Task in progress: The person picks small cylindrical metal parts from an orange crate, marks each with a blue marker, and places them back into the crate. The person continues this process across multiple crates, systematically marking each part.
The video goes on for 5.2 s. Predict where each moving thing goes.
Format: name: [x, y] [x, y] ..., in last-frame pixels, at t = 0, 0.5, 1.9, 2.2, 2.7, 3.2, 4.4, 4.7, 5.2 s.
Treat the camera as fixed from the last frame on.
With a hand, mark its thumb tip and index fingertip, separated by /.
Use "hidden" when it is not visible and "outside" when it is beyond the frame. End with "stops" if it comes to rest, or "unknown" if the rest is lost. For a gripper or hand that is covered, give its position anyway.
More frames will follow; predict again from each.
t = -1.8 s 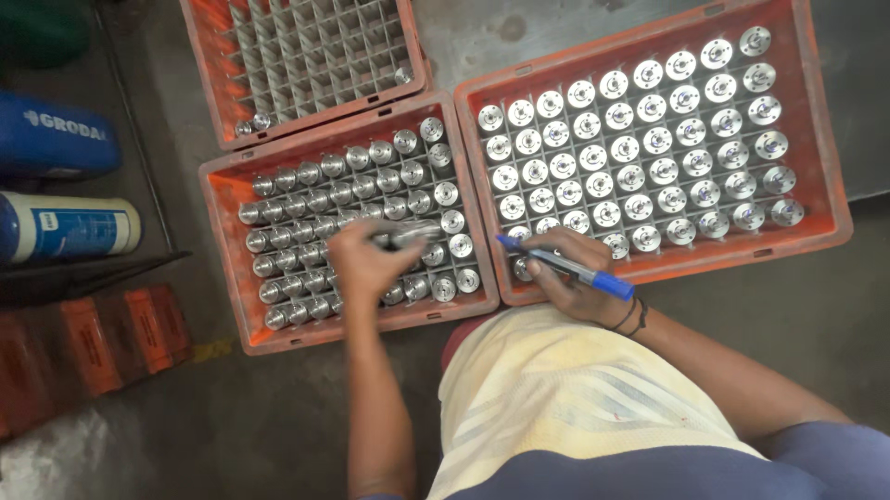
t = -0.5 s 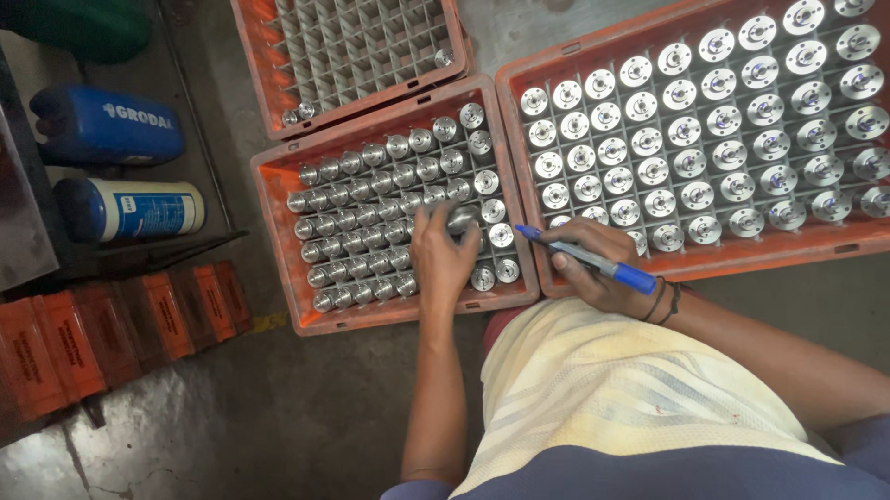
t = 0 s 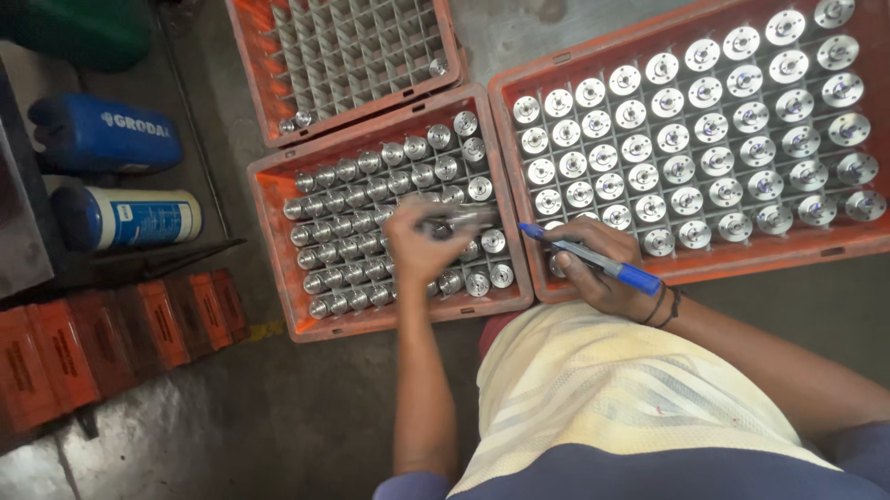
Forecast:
blue marker: [591, 258] [559, 293] [544, 286] [538, 288] [549, 265] [569, 242] [547, 258] [553, 250] [530, 257]
cylindrical metal part: [464, 219] [480, 236] [487, 217] stops
cylindrical metal part: [452, 196] [452, 196] [434, 197] [468, 218] [453, 209] hidden hidden hidden hidden
cylindrical metal part: [480, 187] [480, 187] [480, 187] [480, 187] [480, 187] [480, 187] [463, 201] [482, 192] [482, 192]
cylindrical metal part: [445, 168] [445, 168] [445, 168] [445, 168] [445, 168] [445, 168] [445, 168] [445, 168] [458, 195]
left hand: [469, 218]/[453, 201] [459, 214]/[485, 212] [417, 191]/[431, 174] [448, 197]/[472, 194] [461, 207]/[450, 190] [486, 206]/[463, 187] [472, 198]/[468, 187] [461, 196]/[441, 178] [435, 177]/[462, 168]
right hand: [555, 254]/[548, 237] [528, 289]/[519, 276] [522, 275]/[512, 260] [514, 281]/[505, 268] [521, 265]/[511, 251] [539, 235]/[535, 217] [517, 261]/[512, 243] [523, 245]/[517, 229] [504, 257]/[495, 240]

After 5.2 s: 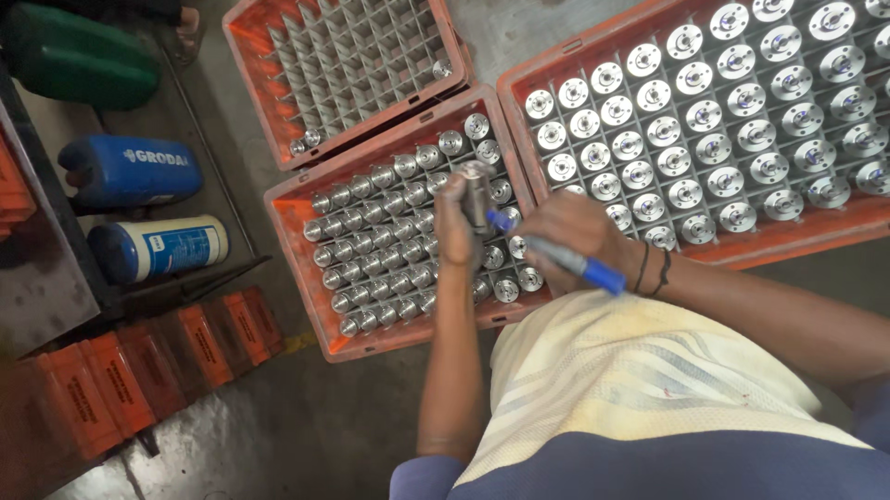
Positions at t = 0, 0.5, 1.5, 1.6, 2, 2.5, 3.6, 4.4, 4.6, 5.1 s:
blue marker: [558, 253] [568, 247] [595, 222] [604, 221] [612, 214] [568, 263] [594, 224] [574, 239] [574, 239] [581, 233]
cylindrical metal part: [476, 196] [483, 208] [438, 165] [451, 171] hidden hidden [464, 169] stops
cylindrical metal part: [487, 151] [487, 151] [487, 151] [487, 151] [468, 169] [495, 195] [490, 160] stops
cylindrical metal part: [449, 142] [449, 142] [449, 142] [449, 142] [449, 142] [449, 142] [437, 153] [495, 196] [462, 164] [457, 154]
left hand: [450, 178]/[477, 166] [474, 192]/[481, 164] [450, 152]/[447, 151] [470, 162]/[461, 157] [480, 168]/[460, 150] [468, 166]/[505, 161] [449, 155]/[426, 138] [487, 176]/[492, 160] [476, 162]/[460, 148] [495, 140]/[469, 120]
right hand: [530, 256]/[520, 239] [537, 254]/[529, 237] [565, 218]/[557, 201] [570, 215]/[562, 196] [577, 209]/[571, 192] [546, 253]/[537, 239] [561, 223]/[554, 206] [544, 244]/[537, 229] [546, 242]/[537, 227] [554, 234]/[545, 215]

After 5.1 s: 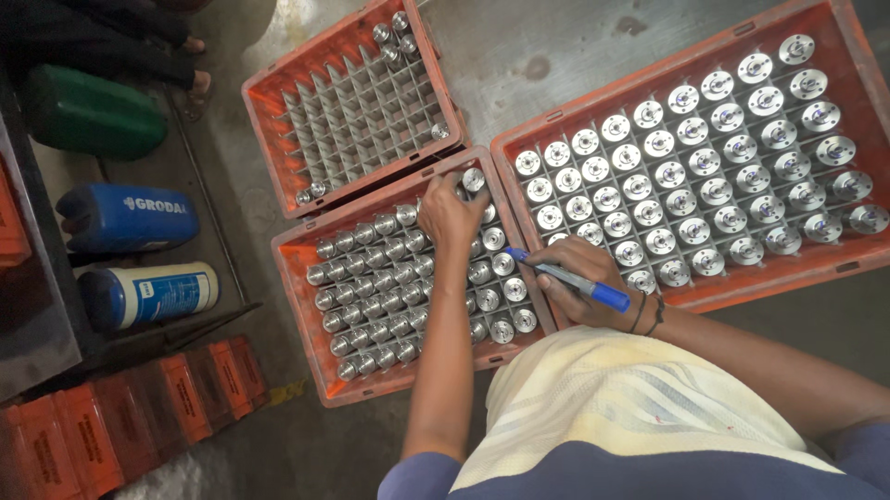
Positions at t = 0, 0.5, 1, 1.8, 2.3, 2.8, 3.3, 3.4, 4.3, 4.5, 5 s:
blue marker: [567, 278] [558, 275] [557, 286] [582, 277] [560, 328] [559, 334] [585, 305] [584, 304] [564, 339] [565, 341] [584, 304]
cylindrical metal part: [473, 181] [486, 229] [486, 235] [470, 179] stops
cylindrical metal part: [487, 299] hidden hidden [459, 293] [461, 273] [486, 282] [489, 305] hidden hidden hidden [484, 289]
cylindrical metal part: [515, 289] [515, 289] [515, 289] [515, 289] [515, 289] [515, 289] [515, 289] [515, 289] [488, 289] [487, 292] [512, 285]
left hand: [485, 193]/[462, 175] [465, 210]/[490, 203] [476, 222]/[481, 205] [476, 290]/[460, 281] [450, 265]/[461, 249] [477, 261]/[474, 246] [504, 309]/[488, 284] [519, 298]/[499, 275] [480, 266]/[484, 255] [484, 270]/[492, 260] [502, 325]/[482, 312]
right hand: [542, 278]/[534, 261] [530, 281]/[523, 268] [537, 284]/[527, 269] [555, 273]/[546, 256] [537, 319]/[525, 306] [535, 329]/[525, 315] [557, 300]/[547, 284] [556, 301]/[547, 285] [542, 334]/[531, 322] [543, 335]/[532, 324] [556, 301]/[547, 286]

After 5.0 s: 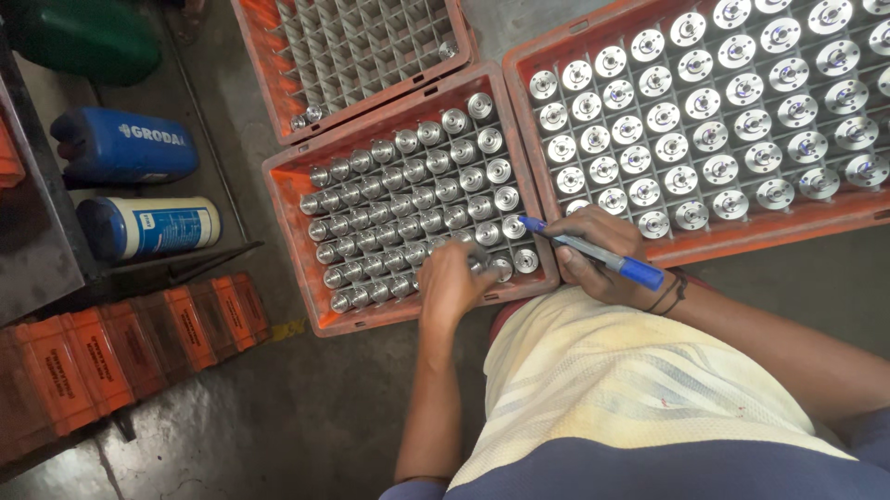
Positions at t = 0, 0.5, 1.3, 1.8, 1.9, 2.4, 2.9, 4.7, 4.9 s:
blue marker: [591, 250] [598, 247] [558, 289] [596, 255] [597, 256] [573, 271] [572, 284] hidden outside
cylindrical metal part: [499, 268] [462, 252] [480, 242] [499, 263] hidden hidden hidden hidden hidden
cylindrical metal part: [524, 260] [524, 260] [524, 260] [524, 260] [524, 260] [490, 229] [490, 238] hidden hidden
left hand: [503, 270]/[484, 257] [464, 252]/[469, 231] [471, 220]/[485, 206] [526, 271]/[506, 252] [536, 270]/[512, 248] [462, 206]/[497, 201] [487, 218]/[495, 212] [537, 242]/[512, 210] [539, 229]/[518, 206]
right hand: [561, 246]/[553, 230] [561, 246]/[554, 229] [535, 284]/[525, 270] [566, 250]/[558, 232] [568, 250]/[559, 233] [542, 277]/[534, 263] [548, 280]/[540, 268] unknown

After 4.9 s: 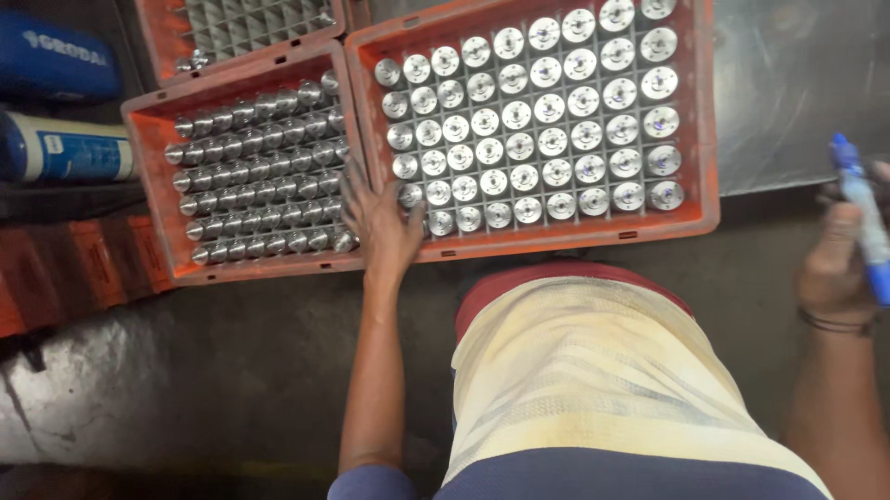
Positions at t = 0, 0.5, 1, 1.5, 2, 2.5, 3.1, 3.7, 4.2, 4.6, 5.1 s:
blue marker: [862, 217] [556, 278] [518, 281] [550, 254] [578, 234] [603, 238] [530, 269] [563, 251] [572, 245] [583, 236] [544, 254]
cylindrical metal part: hidden [447, 209] [452, 213] [408, 213] [416, 231] stops
cylindrical metal part: [410, 196] hidden hidden hidden hidden [400, 189] [460, 207] [428, 199] [423, 199] [418, 200] [411, 201]
cylindrical metal part: [439, 222] [439, 222] [439, 222] [439, 222] [439, 222] [439, 222] [439, 222] [439, 222] [439, 222] [456, 208] [476, 192]
left hand: [421, 211]/[403, 186] [432, 189]/[440, 171] [440, 196]/[440, 179] [422, 217]/[401, 197] [427, 175]/[410, 175] [400, 193]/[394, 169] [449, 176]/[458, 168] [444, 199]/[429, 181] [420, 162]/[413, 146] [467, 195]/[445, 174] [455, 166]/[486, 163]
right hand: [809, 207]/[814, 200] [525, 263]/[522, 249] [493, 267]/[490, 253] [515, 244]/[512, 227] [539, 218]/[544, 199] [557, 220]/[559, 205] [504, 257]/[502, 242] [531, 240]/[528, 220] [544, 233]/[542, 214] [554, 224]/[550, 206] [514, 249]/[509, 232]

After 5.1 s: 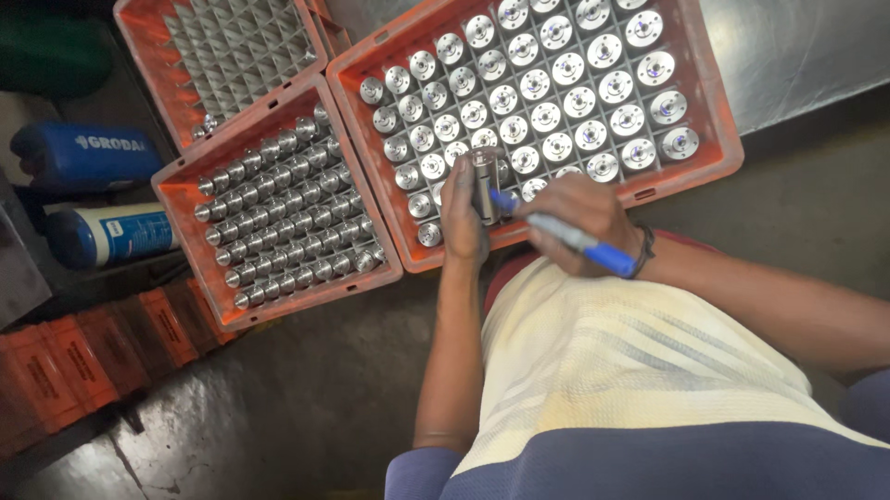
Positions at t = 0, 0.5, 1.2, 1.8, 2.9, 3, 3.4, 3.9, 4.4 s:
blue marker: [563, 232] [559, 254] [593, 208] [582, 226] [657, 211] [641, 222] [601, 237] [618, 245] [678, 212]
cylindrical metal part: [485, 185] [477, 192] hidden hidden hidden hidden [448, 228] stops
cylindrical metal part: hidden hidden hidden [491, 180] hidden hidden [441, 198] stops
left hand: [459, 163]/[489, 154] [462, 174]/[470, 159] [501, 184]/[473, 172] [467, 158]/[486, 146] [506, 173]/[482, 150] [489, 154]/[482, 128] [495, 147]/[522, 141] [527, 176]/[513, 159] [560, 162]/[524, 158]
right hand: [532, 233]/[522, 216] [532, 243]/[525, 228] [562, 202]/[555, 184] [545, 232]/[538, 219] [614, 205]/[608, 185] [602, 214]/[597, 193] [565, 235]/[559, 218] [584, 233]/[583, 214] [640, 200]/[635, 183]

